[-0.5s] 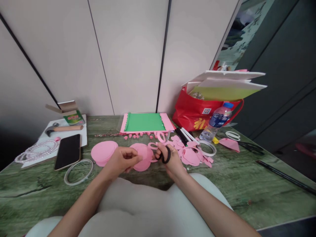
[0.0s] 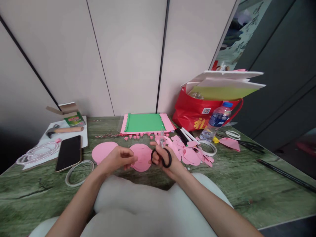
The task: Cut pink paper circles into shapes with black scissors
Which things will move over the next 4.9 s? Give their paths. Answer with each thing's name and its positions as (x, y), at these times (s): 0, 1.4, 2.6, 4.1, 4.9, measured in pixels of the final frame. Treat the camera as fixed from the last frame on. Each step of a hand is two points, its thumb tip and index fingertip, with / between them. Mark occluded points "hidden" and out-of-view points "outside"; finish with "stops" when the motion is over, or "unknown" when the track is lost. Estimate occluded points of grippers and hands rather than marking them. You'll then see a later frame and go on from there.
black scissors: (162, 153) (153, 173) (183, 137) (146, 168) (161, 151)
wavy-edged pink paper cutout: (142, 157) (142, 164) (140, 164) (139, 153) (142, 153)
pink paper circle: (104, 151) (104, 151) (104, 151) (114, 150) (126, 137)
left hand: (138, 159)/(134, 165) (143, 154)/(138, 159) (112, 154)/(109, 153) (111, 151)/(109, 153) (119, 139)/(120, 141)
right hand: (156, 145)/(152, 147) (144, 166)/(144, 174) (178, 135)/(184, 130) (138, 179)/(138, 167) (153, 145)/(156, 145)

